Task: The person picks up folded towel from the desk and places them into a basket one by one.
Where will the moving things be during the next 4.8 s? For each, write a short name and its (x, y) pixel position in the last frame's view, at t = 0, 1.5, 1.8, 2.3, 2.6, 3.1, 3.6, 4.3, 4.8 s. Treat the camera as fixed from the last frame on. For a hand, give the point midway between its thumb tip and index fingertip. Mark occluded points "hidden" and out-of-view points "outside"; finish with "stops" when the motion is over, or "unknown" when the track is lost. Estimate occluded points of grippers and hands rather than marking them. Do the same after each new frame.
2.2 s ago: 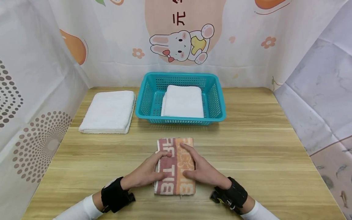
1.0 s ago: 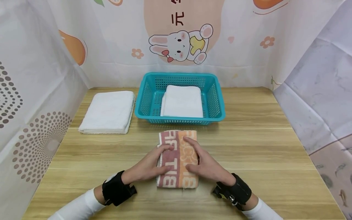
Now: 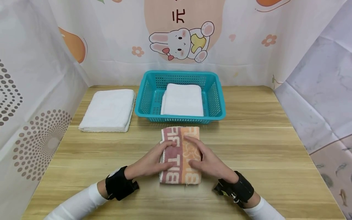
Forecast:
pink and orange patterned towel: (180, 155) (182, 152) (182, 151) (183, 149) (183, 147) (183, 144) (183, 140) (184, 135) (184, 132)
left hand: (178, 155) (178, 152) (179, 152) (180, 150) (179, 148) (179, 144) (180, 140) (180, 135) (180, 131)
right hand: (190, 150) (190, 150) (190, 149) (191, 147) (191, 146) (192, 139) (192, 135) (192, 130) (193, 126)

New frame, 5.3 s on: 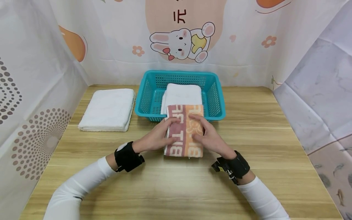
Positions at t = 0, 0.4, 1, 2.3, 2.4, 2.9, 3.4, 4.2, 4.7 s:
pink and orange patterned towel: (184, 131) (185, 130) (188, 127) (190, 120) (190, 119) (190, 114) (190, 108) (190, 105) (190, 104)
left hand: (181, 130) (182, 129) (185, 126) (187, 118) (187, 118) (187, 112) (187, 106) (188, 103) (188, 102)
right hand: (194, 125) (195, 124) (198, 121) (200, 115) (200, 114) (200, 109) (200, 104) stops

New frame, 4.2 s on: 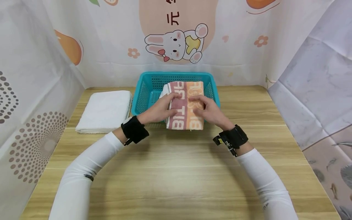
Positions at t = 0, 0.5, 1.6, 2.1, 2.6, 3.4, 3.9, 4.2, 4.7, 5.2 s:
pink and orange patterned towel: (185, 105) (185, 104) (186, 99) (186, 98) (186, 100) (186, 98) (185, 99) stops
left hand: (183, 103) (183, 101) (183, 96) (183, 98) (183, 102) (186, 101) (185, 103) (185, 103) stops

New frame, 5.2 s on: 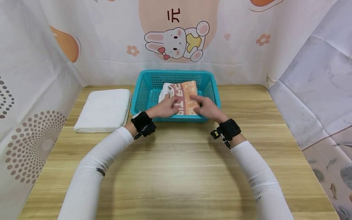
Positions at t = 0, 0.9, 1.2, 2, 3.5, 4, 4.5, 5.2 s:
left hand: (182, 103) (180, 103) (180, 103) (179, 103) (180, 110) (184, 116) (182, 122) (179, 128)
right hand: (195, 102) (192, 106) (193, 106) (194, 107) (190, 107) (185, 116) (183, 122) (183, 128)

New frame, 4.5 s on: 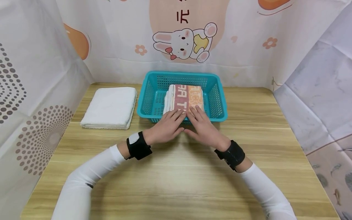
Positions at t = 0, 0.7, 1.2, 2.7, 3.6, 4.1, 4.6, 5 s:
left hand: (188, 122) (185, 127) (183, 135) (158, 121) (140, 107) (132, 104) (130, 106) (124, 107)

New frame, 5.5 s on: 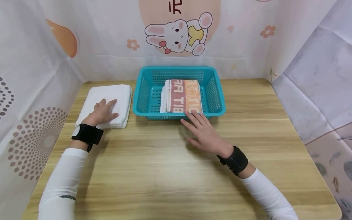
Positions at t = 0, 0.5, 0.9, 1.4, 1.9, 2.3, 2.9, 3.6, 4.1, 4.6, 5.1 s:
folded white towel: (105, 106) (104, 107) (103, 109) (104, 111) (104, 112) (103, 114) (103, 117) (103, 117) (104, 117) (103, 119) (103, 120)
left hand: (118, 107) (118, 108) (118, 110) (118, 111) (118, 113) (118, 115) (117, 117) stops

